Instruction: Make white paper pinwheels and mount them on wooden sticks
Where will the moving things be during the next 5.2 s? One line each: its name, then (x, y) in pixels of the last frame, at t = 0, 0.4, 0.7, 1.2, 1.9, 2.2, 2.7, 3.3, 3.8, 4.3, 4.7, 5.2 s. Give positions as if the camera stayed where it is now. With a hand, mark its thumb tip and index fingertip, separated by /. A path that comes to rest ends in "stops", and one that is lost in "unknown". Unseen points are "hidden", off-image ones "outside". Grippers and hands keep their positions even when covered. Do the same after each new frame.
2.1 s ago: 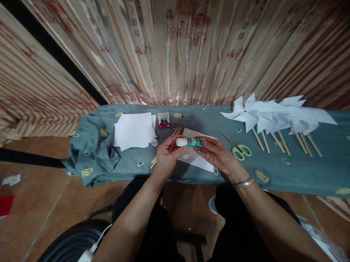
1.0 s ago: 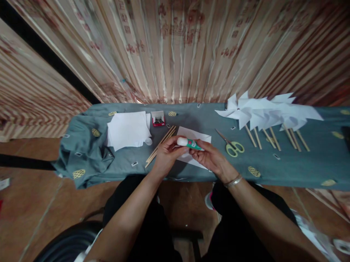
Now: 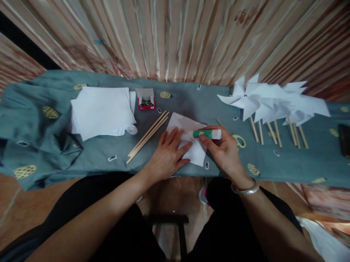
green and white glue stick: (206, 134) (201, 136) (198, 137) (196, 135) (195, 137) (195, 138) (197, 137) (194, 134) (207, 127) (207, 126) (198, 132) (202, 133)
white glue stick cap: (132, 130) (132, 130) (132, 130) (132, 130) (132, 130) (132, 130) (132, 130) (132, 130) (132, 130) (132, 131) (167, 131) (170, 130)
left hand: (189, 161)/(191, 145) (188, 162)/(191, 144) (188, 161)/(192, 144) (188, 161)/(192, 144) (188, 161)/(191, 144) (188, 161)/(192, 144) (188, 161)/(191, 145) (187, 161)/(191, 144) (186, 157)/(187, 136) (132, 135)/(140, 126) (172, 137)/(168, 126) (174, 133)/(171, 122)
right hand: (200, 135)/(203, 132) (195, 139)/(198, 133) (192, 141)/(195, 133) (191, 139)/(194, 132) (190, 141)/(192, 134) (191, 141)/(193, 134) (192, 140)/(195, 134) (190, 138)/(193, 131) (212, 121)/(209, 126) (210, 127)/(210, 124) (202, 131)/(199, 126) (203, 133)/(201, 127)

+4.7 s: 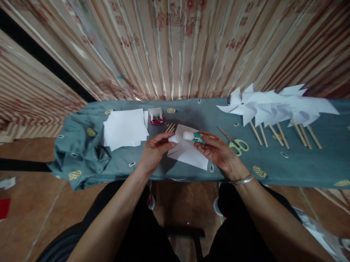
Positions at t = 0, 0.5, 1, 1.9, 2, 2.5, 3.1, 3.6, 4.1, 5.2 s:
green and white glue stick: (197, 138) (199, 138) (194, 140) (193, 140) (192, 140) (188, 148) (151, 140) stops
white glue stick cap: (174, 139) (176, 138) (175, 136) (178, 136) (178, 137) (177, 147) (139, 145) (142, 148) stops
white paper square with diagonal slits: (190, 147) (190, 147) (190, 147) (190, 147) (190, 147) (190, 147) (190, 147) (190, 147) (192, 142) (190, 140)
left hand: (178, 143)/(174, 135) (179, 140)/(176, 132) (177, 136)/(174, 132) (180, 139)/(176, 132) (180, 139)/(177, 132) (185, 155)/(182, 141) (150, 143)/(146, 138) (170, 155)/(171, 148) (191, 162)/(194, 160) (189, 159)/(193, 156)
right hand: (200, 137)/(199, 133) (202, 139)/(200, 134) (198, 143)/(197, 136) (197, 142)/(195, 137) (197, 143)/(195, 138) (190, 148)/(189, 144) (201, 146)/(199, 140) (208, 155)/(201, 149) (211, 159)/(199, 152) (196, 151)/(195, 153)

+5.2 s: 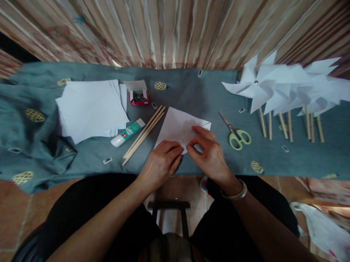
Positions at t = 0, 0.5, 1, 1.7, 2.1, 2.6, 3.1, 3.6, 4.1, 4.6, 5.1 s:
white paper square with diagonal slits: (183, 133) (183, 133) (183, 133) (183, 134) (182, 134) (182, 135) (181, 136) (184, 137) (186, 141) (188, 144) (188, 144)
left hand: (181, 156)/(185, 151) (181, 154)/(185, 150) (182, 155)/(185, 151) (182, 155)/(185, 152) (182, 155)/(184, 153) (181, 156)/(184, 154) (180, 156)/(183, 155) (180, 156)/(184, 153) (169, 148)/(176, 147) (171, 146)/(178, 145) (175, 149)/(180, 146)
right hand: (190, 145)/(188, 148) (190, 144)/(189, 148) (189, 144)/(188, 147) (189, 145)/(187, 145) (189, 146)/(179, 141) (188, 142)/(178, 139) (187, 149)/(177, 141) (206, 127)/(202, 119) (211, 141)/(210, 136) (220, 146)/(218, 140) (208, 150)/(201, 140)

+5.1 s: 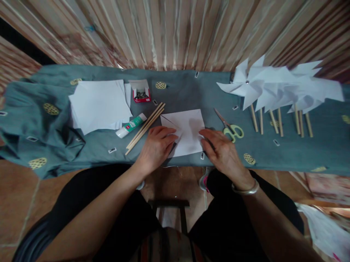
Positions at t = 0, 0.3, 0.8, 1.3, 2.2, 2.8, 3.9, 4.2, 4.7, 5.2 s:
left hand: (173, 140)/(178, 139) (174, 138)/(180, 136) (174, 137)/(180, 137) (175, 136)/(180, 137) (176, 138)/(180, 138) (178, 145)/(182, 142) (182, 149)/(183, 139) (184, 154)/(186, 143) (175, 148)/(181, 148) (182, 150)/(184, 148)
right hand: (203, 141)/(197, 133) (199, 142)/(193, 135) (200, 143)/(192, 136) (193, 145)/(183, 135) (191, 141)/(179, 134) (188, 140)/(177, 135) (208, 130)/(200, 118) (205, 134)/(199, 122) (204, 137)/(197, 128) (201, 140)/(192, 133)

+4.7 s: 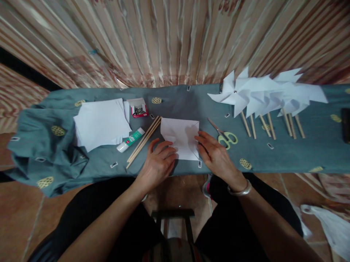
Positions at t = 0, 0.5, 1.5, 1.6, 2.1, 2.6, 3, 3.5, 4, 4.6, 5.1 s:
left hand: (174, 159)/(179, 158) (180, 160)/(182, 157) (176, 157)/(180, 151) (175, 158)/(180, 151) (175, 158)/(180, 153) (176, 157)/(180, 153) (175, 159)/(179, 154) stops
right hand: (200, 146)/(192, 138) (197, 150)/(188, 143) (184, 144)/(183, 144) (184, 143)/(182, 144) (183, 142)/(179, 143) (182, 143)/(181, 143) (183, 143)/(181, 143) (183, 143)/(179, 143) (181, 143)/(176, 143) (182, 145)/(174, 142) (182, 148)/(173, 142)

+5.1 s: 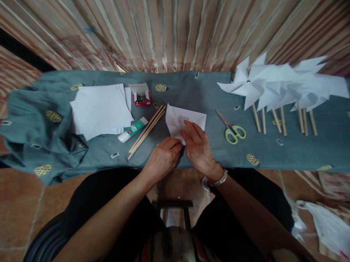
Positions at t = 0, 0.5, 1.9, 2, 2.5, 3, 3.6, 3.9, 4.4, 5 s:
white paper square with diagonal slits: (183, 129) (183, 129) (184, 133) (184, 135) (185, 138) (183, 137) stops
left hand: (180, 149)/(183, 149) (179, 149)/(183, 147) (185, 154)/(185, 152) (183, 155)/(185, 153) (181, 157)/(183, 156) (182, 160)/(184, 156) (180, 158)/(185, 153) stops
right hand: (187, 140)/(177, 133) (200, 119)/(194, 109) (214, 142)/(200, 137) (213, 145)/(200, 140) (203, 151)/(197, 149) (193, 146)/(190, 146) (190, 143)/(188, 146) stops

